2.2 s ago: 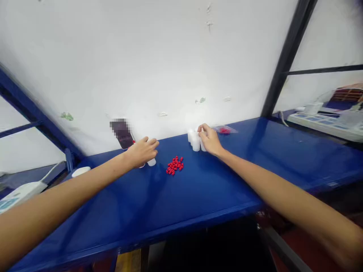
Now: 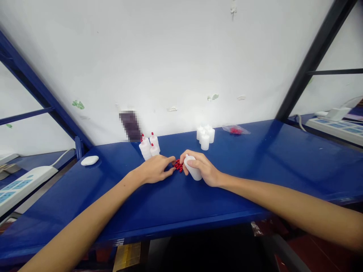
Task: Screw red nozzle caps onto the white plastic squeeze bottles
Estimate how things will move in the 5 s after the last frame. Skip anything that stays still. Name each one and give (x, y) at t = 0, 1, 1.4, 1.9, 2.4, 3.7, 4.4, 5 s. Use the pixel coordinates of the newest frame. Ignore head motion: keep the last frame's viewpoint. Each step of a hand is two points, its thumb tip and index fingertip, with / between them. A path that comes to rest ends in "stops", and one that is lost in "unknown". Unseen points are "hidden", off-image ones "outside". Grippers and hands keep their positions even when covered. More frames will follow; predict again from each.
stack of white plastic nozzle tops: (193, 168) (186, 166) (188, 172) (190, 175) (193, 162) (192, 166) (191, 169) (189, 171)
white nozzle top with red tip: hidden (181, 162) (181, 163) (163, 150) (153, 142) (154, 139) stops
left hand: (176, 169)/(175, 168) (177, 165)/(176, 161) (176, 165)/(176, 160) (186, 172)/(188, 168) (148, 140)/(148, 137) (175, 168)/(178, 167) (184, 164)/(184, 162) (184, 164)/(184, 164)
right hand: (186, 161)/(182, 164) (179, 169)/(182, 171) (178, 168)/(182, 172) (180, 165)/(190, 179) (177, 167)/(189, 168) (186, 154)/(188, 169) (182, 158)/(186, 172) (181, 161)/(182, 171)

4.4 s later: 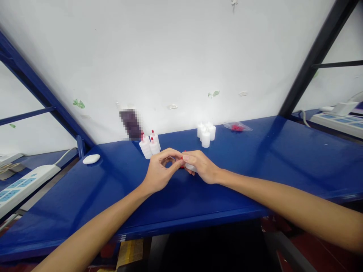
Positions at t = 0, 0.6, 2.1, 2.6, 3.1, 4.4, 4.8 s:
stack of white plastic nozzle tops: (191, 166) (189, 168) (196, 157) (195, 156) (193, 164) hidden hidden
white nozzle top with red tip: (185, 162) (184, 163) (145, 141) (144, 138) stops
white nozzle top with red tip: hidden hidden hidden hidden (186, 158) (172, 166) (147, 163)
left hand: (185, 161)/(184, 160) (184, 162)/(184, 161) (154, 142)/(156, 141) (192, 174)/(193, 169) (183, 158)/(181, 155) (173, 164)/(168, 165) (148, 160)/(147, 156)
right hand: (182, 155)/(187, 169) (181, 158)/(183, 168) (191, 148)/(190, 158) (190, 147)/(190, 157) (187, 155)/(195, 168) (184, 155)/(188, 162) (186, 156)/(191, 164)

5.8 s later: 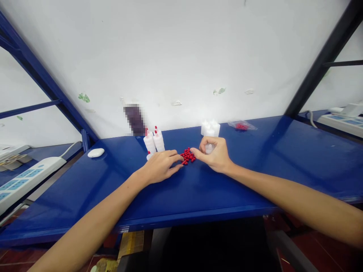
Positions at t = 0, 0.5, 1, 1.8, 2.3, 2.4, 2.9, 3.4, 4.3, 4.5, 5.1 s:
stack of white plastic nozzle tops: (209, 149) (203, 154) (200, 165) hidden hidden hidden hidden (207, 151) (191, 154) (192, 151) (193, 163)
white nozzle top with red tip: hidden hidden hidden hidden hidden hidden (147, 145) (149, 153) stops
left hand: (183, 166)/(183, 162) (179, 165)/(181, 164) (191, 169)/(197, 167) (187, 172)/(194, 171) (191, 173)/(199, 169) (192, 174)/(201, 170) (145, 143)/(146, 143) (149, 149)/(149, 146) (182, 163)/(182, 163) (181, 167)/(183, 167) (184, 164)/(189, 162)
right hand: (192, 150)/(206, 155) (199, 151)/(202, 161) (192, 178)/(199, 170) (188, 174)/(192, 171) (193, 171)/(195, 170) (193, 172)/(194, 170) (195, 143)/(197, 151) (201, 143)/(199, 149) (186, 152)/(195, 165) (187, 149)/(194, 160) (188, 169)/(190, 167)

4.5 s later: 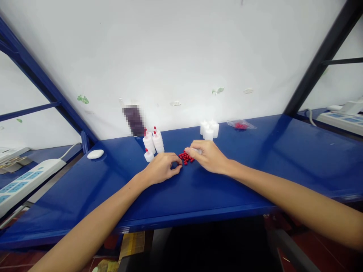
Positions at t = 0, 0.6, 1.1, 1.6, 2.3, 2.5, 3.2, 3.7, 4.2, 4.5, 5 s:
stack of white plastic nozzle tops: (191, 151) (192, 163) (195, 151) (198, 140) (221, 122) (214, 121) hidden hidden hidden hidden hidden
stack of white plastic nozzle tops: (209, 134) (209, 134) (209, 134) (209, 134) (209, 134) (209, 134) (206, 136) (204, 141) (204, 145) (195, 152) (193, 158)
white nozzle top with red tip: hidden (189, 161) (166, 153) (146, 146) (147, 150) stops
left hand: (180, 167)/(182, 167) (183, 164)/(189, 162) (188, 166)/(195, 162) (143, 144)/(145, 143) (167, 158)/(167, 160) (177, 165)/(178, 168) (179, 165)/(184, 165) (184, 166)/(188, 163) (185, 169)/(188, 168) (183, 163)/(186, 161) (183, 161)/(185, 160)
right hand: (186, 149)/(193, 160) (187, 169)/(190, 167) (187, 164)/(186, 160) (196, 143)/(192, 138) (220, 118)/(217, 118) (214, 119)/(211, 117) (209, 126)/(205, 125) (206, 131)/(203, 130) (201, 137)/(199, 142) (191, 154)/(185, 152) (186, 163)/(189, 163)

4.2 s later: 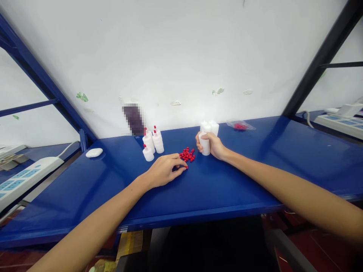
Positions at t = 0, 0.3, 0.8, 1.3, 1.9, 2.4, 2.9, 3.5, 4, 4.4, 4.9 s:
stack of white plastic nozzle tops: (205, 144) (196, 151) (193, 157) (194, 158) (205, 142) (204, 146) (202, 145) (201, 142) stops
white nozzle top with red tip: hidden hidden (188, 158) (189, 158) (143, 139) (146, 144) (174, 154) (167, 152) (134, 142) (143, 144) (143, 147)
left hand: (184, 168)/(187, 168) (183, 163)/(186, 160) (183, 161)/(185, 159) (186, 164)/(188, 163) (140, 137)/(136, 140) (145, 140)/(142, 142) (152, 146)/(150, 147) (168, 153)/(170, 150) (137, 138)/(132, 148) (151, 143)/(140, 146) (152, 146)/(141, 146)
right hand: (201, 137)/(199, 142) (190, 154)/(185, 152) (186, 163)/(188, 162) (180, 163)/(196, 166) (189, 148)/(200, 147) (200, 140)/(199, 143) (196, 141)/(195, 144) (194, 143)/(195, 146) stops

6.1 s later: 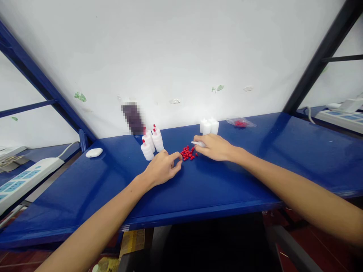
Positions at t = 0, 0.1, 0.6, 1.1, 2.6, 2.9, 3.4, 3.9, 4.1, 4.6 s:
stack of white plastic nozzle tops: (200, 144) (198, 144) (194, 152) (193, 157) (201, 147) (207, 142) (202, 147) (199, 148) (198, 156) (191, 158)
white nozzle top with red tip: hidden hidden hidden (187, 157) (138, 132) (142, 138) (145, 142) stops
left hand: (181, 162)/(182, 162) (181, 162)/(183, 158) (184, 161)/(184, 162) (184, 159)/(184, 158) (135, 130)/(133, 137) (141, 135)/(137, 139) (146, 139)/(139, 149) (182, 160)/(180, 160) (181, 159)/(180, 155) (181, 163)/(185, 161)
right hand: (197, 148)/(199, 149) (195, 148)/(197, 149) (189, 156)/(192, 155) (191, 161)/(190, 160) (188, 148)/(195, 154) (194, 146)/(203, 147) (197, 151)/(198, 149) (190, 153)/(189, 153) (183, 156)/(183, 158) (183, 163)/(190, 160)

